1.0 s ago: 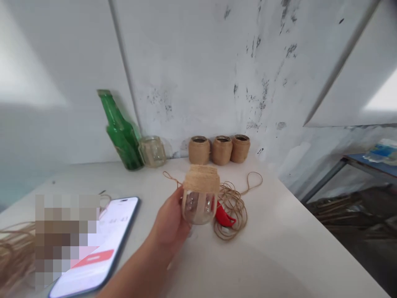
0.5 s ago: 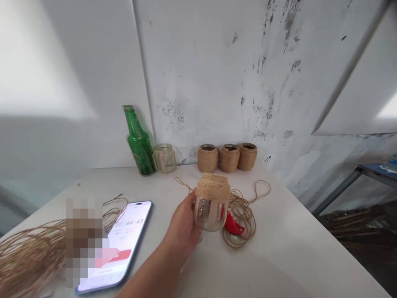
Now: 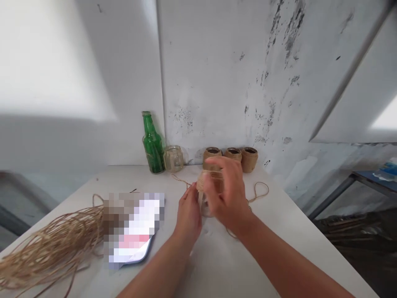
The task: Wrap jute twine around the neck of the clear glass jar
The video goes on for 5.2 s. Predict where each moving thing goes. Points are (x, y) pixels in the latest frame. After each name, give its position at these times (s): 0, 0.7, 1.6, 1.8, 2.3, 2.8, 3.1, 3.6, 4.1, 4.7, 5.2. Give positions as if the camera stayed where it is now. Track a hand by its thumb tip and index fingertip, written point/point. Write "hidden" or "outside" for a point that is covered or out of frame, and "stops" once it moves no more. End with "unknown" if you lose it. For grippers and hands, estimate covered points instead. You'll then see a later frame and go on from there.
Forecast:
clear glass jar half wrapped in twine: (209, 192) (215, 189) (237, 177) (227, 183) (219, 191) stops
jute twine strand: (182, 181) (181, 179) (215, 187) (208, 188) (202, 183) (203, 187) (199, 186) (195, 184) (192, 182) (198, 182) (201, 182)
left hand: (197, 181)/(202, 181) (201, 179)/(205, 176) (214, 182)/(213, 199) (216, 184)/(210, 191) (204, 177)/(203, 185) (205, 180)/(201, 187) (204, 179)/(200, 186) (202, 178)/(199, 186) (201, 179)/(198, 188) (205, 182)/(202, 188) (205, 180)/(204, 187)
right hand: (205, 182)/(203, 168) (207, 188)/(216, 174) (247, 164)/(234, 170) (229, 172)/(227, 174) (216, 185)/(220, 173) (218, 183)/(220, 173) (216, 183)/(217, 172) (209, 192)/(217, 170) (210, 188)/(217, 169) (209, 189)/(218, 173) (213, 186)/(218, 173)

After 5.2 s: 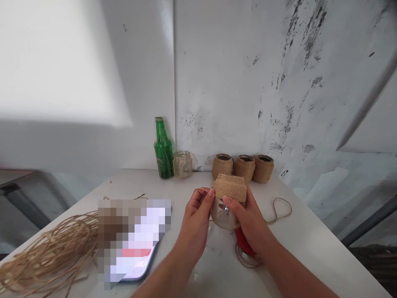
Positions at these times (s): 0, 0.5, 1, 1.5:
clear glass jar half wrapped in twine: (228, 201) (226, 200) (225, 200) (220, 200)
jute twine strand: (210, 191) (209, 190) (207, 192) (201, 194)
left hand: (214, 189)/(213, 197) (213, 190)/(212, 196) (210, 189)/(209, 196) (206, 190)/(204, 197)
right hand: (223, 196)/(229, 182) (221, 196)/(226, 180) (218, 202)/(225, 183) (209, 217)/(226, 184)

